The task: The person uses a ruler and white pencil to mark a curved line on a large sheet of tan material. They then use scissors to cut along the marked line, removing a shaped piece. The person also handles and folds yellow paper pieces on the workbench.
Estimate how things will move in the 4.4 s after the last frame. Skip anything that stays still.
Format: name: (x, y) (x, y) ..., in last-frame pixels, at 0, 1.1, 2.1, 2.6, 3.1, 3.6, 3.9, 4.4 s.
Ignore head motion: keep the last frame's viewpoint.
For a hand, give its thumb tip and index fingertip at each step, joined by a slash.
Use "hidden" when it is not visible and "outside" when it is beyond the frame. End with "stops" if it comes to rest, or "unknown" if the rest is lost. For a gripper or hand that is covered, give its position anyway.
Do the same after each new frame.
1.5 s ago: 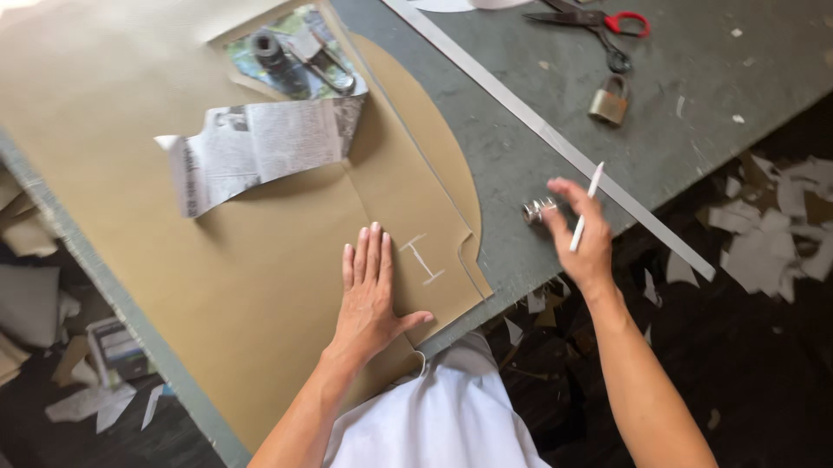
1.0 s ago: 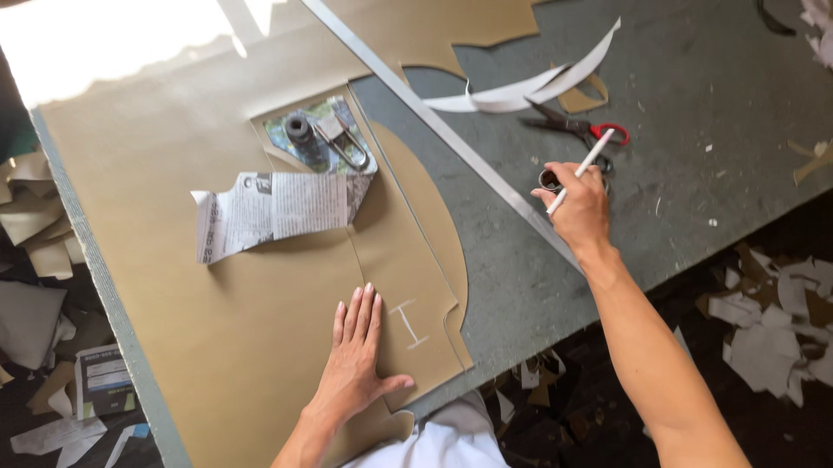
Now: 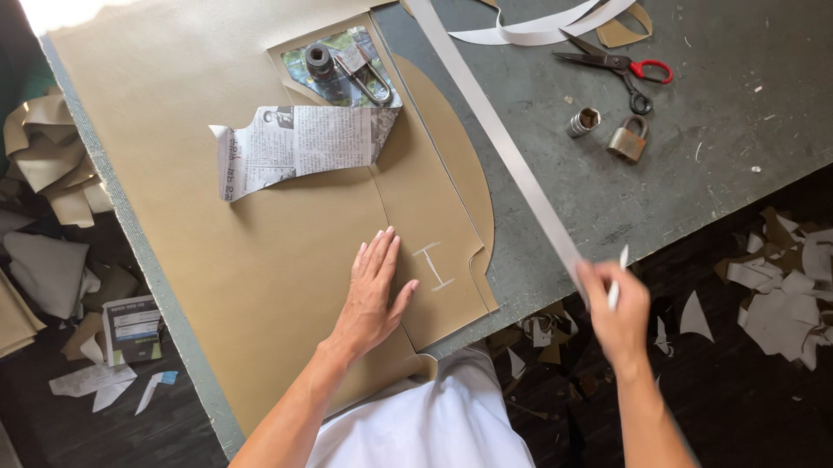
white pencil: (618, 277) outside (506, 404) (505, 401) (504, 399) (523, 380) (466, 335) (446, 291)
long metal ruler: (508, 153) (424, 324) (431, 327) (433, 326) (432, 324) (438, 336) (436, 335) (437, 329)
left hand: (411, 283)/(394, 234) (430, 327)/(397, 254) stops
right hand: (582, 273)/(580, 282) outside (480, 407)/(483, 387) (472, 404)/(474, 389) (472, 404)/(474, 389) (514, 373)/(501, 348) (463, 333)/(454, 315) (443, 291)/(434, 279)

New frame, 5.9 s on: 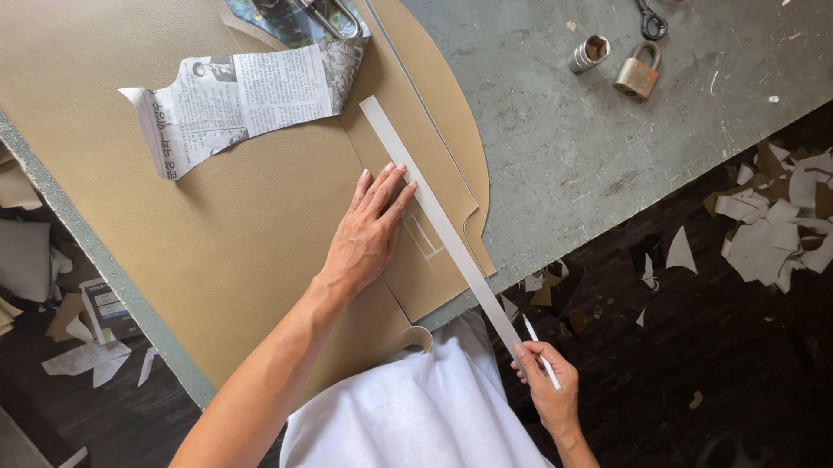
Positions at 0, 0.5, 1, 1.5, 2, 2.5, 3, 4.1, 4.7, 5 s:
white pencil: (541, 352) (545, 321) (477, 291) (486, 308) (563, 343) (624, 153) (602, 106) (482, 318) (505, 267) (499, 209)
long metal ruler: (458, 252) (462, 253) (458, 245) (462, 254) (472, 242) (514, 36) (533, 65) (541, 70) stops
dark metal socket: outside outside outside outside outside outside (439, 27) (500, 59) stops
left hand: (396, 220)/(415, 182) (399, 219)/(414, 183) (400, 218)/(414, 183) (401, 215)/(418, 179) (383, 193)/(394, 156) outside (445, 41)/outside (428, 312)/(419, 270) (426, 306)/(416, 262) (418, 248)/(405, 209)
right hand: (519, 350)/(514, 346) (537, 320)/(526, 297) (469, 293)/(462, 267) (483, 298)/(477, 276) (541, 343)/(536, 339) (573, 168)/(594, 133) (597, 116)/(582, 87) (465, 311)/(450, 299) (486, 271)/(470, 256) (471, 214)/(460, 200)

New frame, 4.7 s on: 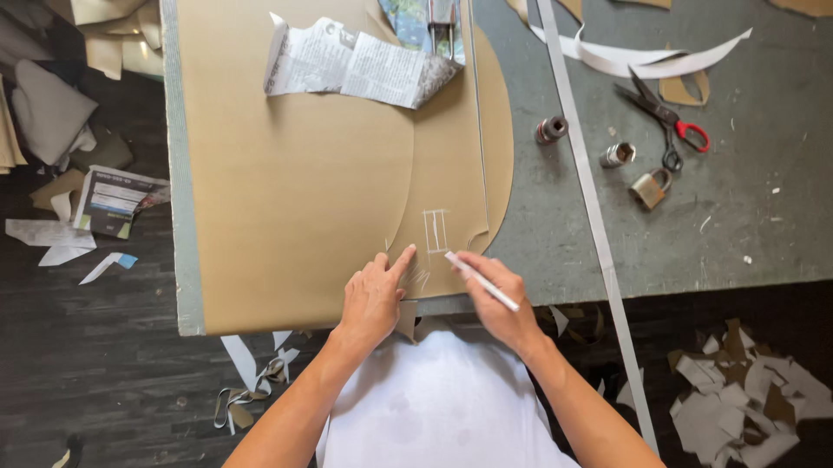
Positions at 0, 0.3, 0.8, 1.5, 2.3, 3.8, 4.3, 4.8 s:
white pencil: (482, 281) (499, 233) (469, 206) (487, 193) (491, 34) (747, 178) (597, 342) (749, 271)
long metal ruler: (595, 214) (595, 214) (595, 214) (595, 214) (595, 214) (595, 214) (576, 210) (785, 191)
long-shackle silver padlock: (441, 26) (441, 26) (441, 26) (441, 26) (441, 26) (699, 169) (666, 164) (666, 164)
large newspaper pattern: (375, 69) (375, 69) (375, 69) (375, 69) (360, 34) (317, 167) (392, 228) (420, 318)
left hand: (400, 288)/(412, 246) (419, 238)/(426, 201) (426, 241)/(427, 182) (426, 238)/(427, 179) (420, 79)/(418, 32) (341, 176)/(310, 154) (387, 255)/(350, 228) (415, 325)/(387, 310)
right hand: (466, 276)/(458, 260) (477, 225)/(472, 212) (450, 199)/(444, 183) (471, 189)/(468, 182) (465, 34)/(466, 9) (719, 166)/(748, 154) (567, 332)/(570, 323) (720, 275)/(734, 250)

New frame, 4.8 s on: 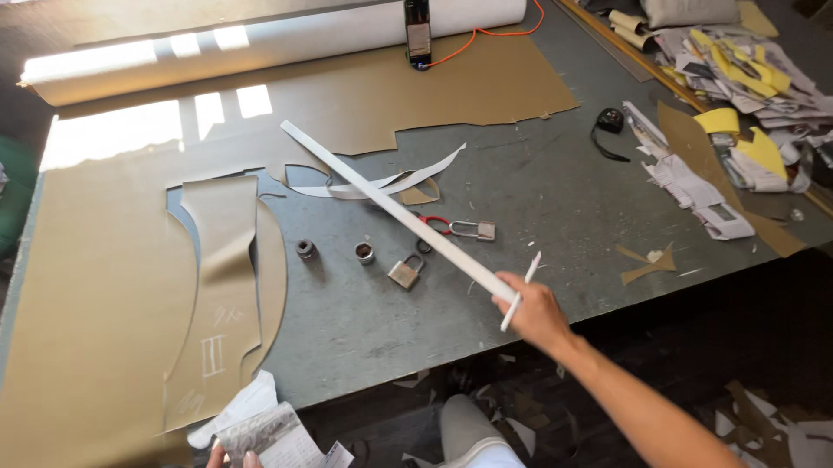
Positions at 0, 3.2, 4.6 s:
white pencil: (521, 291) (732, 78) (558, 142)
long metal ruler: (406, 217) (477, 169) (477, 169)
shaped tan piece with white markings: (224, 292) (224, 292) (243, 235)
left hand: (254, 439)/(224, 429) (531, 232)/(523, 222) (269, 291)/(248, 294)
right hand: (497, 303)/(500, 277) (714, 74)/(714, 66) (547, 139)/(548, 130)

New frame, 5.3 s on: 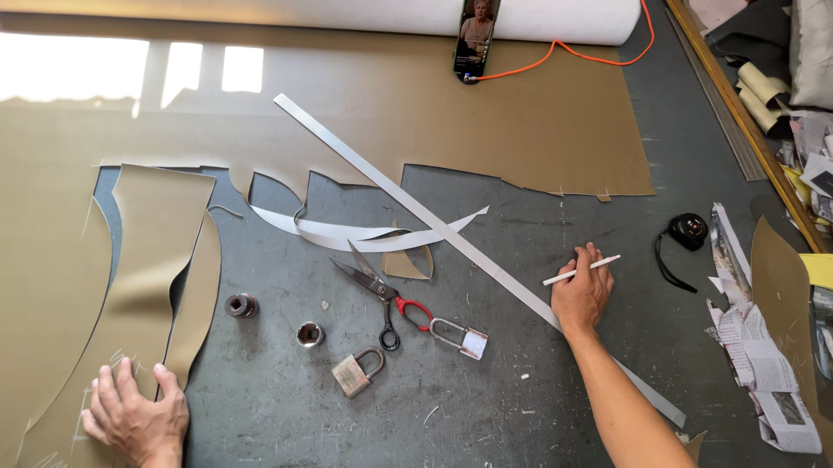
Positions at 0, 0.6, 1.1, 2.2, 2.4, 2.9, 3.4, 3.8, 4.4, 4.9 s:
white pencil: (582, 269) (589, 277) (542, 454) outside outside outside outside outside outside outside
shaped tan piece with white markings: (141, 299) (164, 352) outside outside outside stops
left hand: (158, 376)/(134, 371) (144, 402)/(134, 385) outside/(476, 453) (495, 427)/(496, 416) (478, 434)/(479, 421) outside outside outside outside outside
right hand: (571, 263)/(577, 249) (567, 268)/(576, 251) outside/(505, 441) outside outside outside outside outside outside outside

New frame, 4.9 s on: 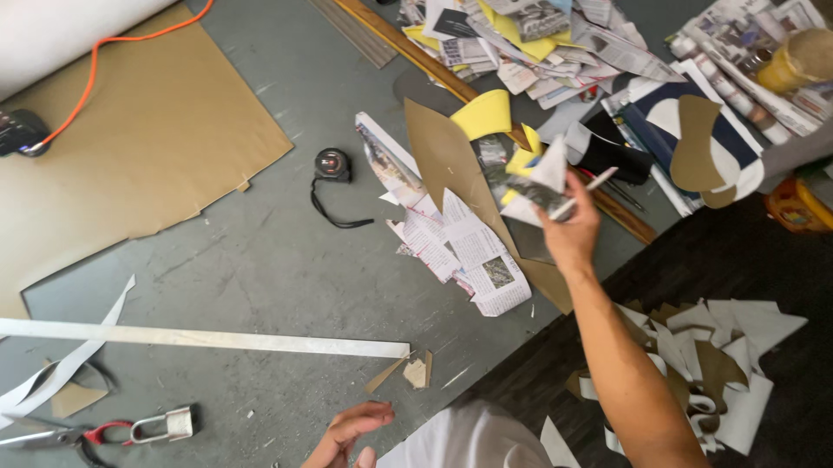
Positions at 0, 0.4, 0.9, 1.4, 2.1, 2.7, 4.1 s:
white pencil: (584, 192) (518, 258) (354, 336) (368, 310) (380, 289) (374, 279) (295, 270)
leaf-shaped yellow paper pattern: (523, 162) (456, 194) (281, 337) (310, 377) (299, 394) (301, 393) (289, 416)
curved yellow paper strip: hidden hidden hidden (270, 351) (264, 343) (261, 356) (265, 305)
small curled newspaper pattern: (540, 189) (507, 227) (328, 359) (336, 322) (354, 285) (356, 285) hidden
narrow blue printed paper pattern: hidden hidden hidden (234, 284) (214, 294) (196, 309) (329, 363)
left hand: (372, 444)/(376, 425) (336, 387)/(351, 363) (289, 389)/(300, 360) (284, 383)/(244, 343) (257, 368)/(246, 349) (250, 376)/(241, 359) (273, 433)/(239, 389)
right hand: (533, 209)/(565, 172) (477, 263)/(494, 226) (345, 386)/(326, 342) (354, 350)/(342, 298) (367, 323)/(362, 304) (354, 316)/(350, 279) (284, 294)/(284, 287)

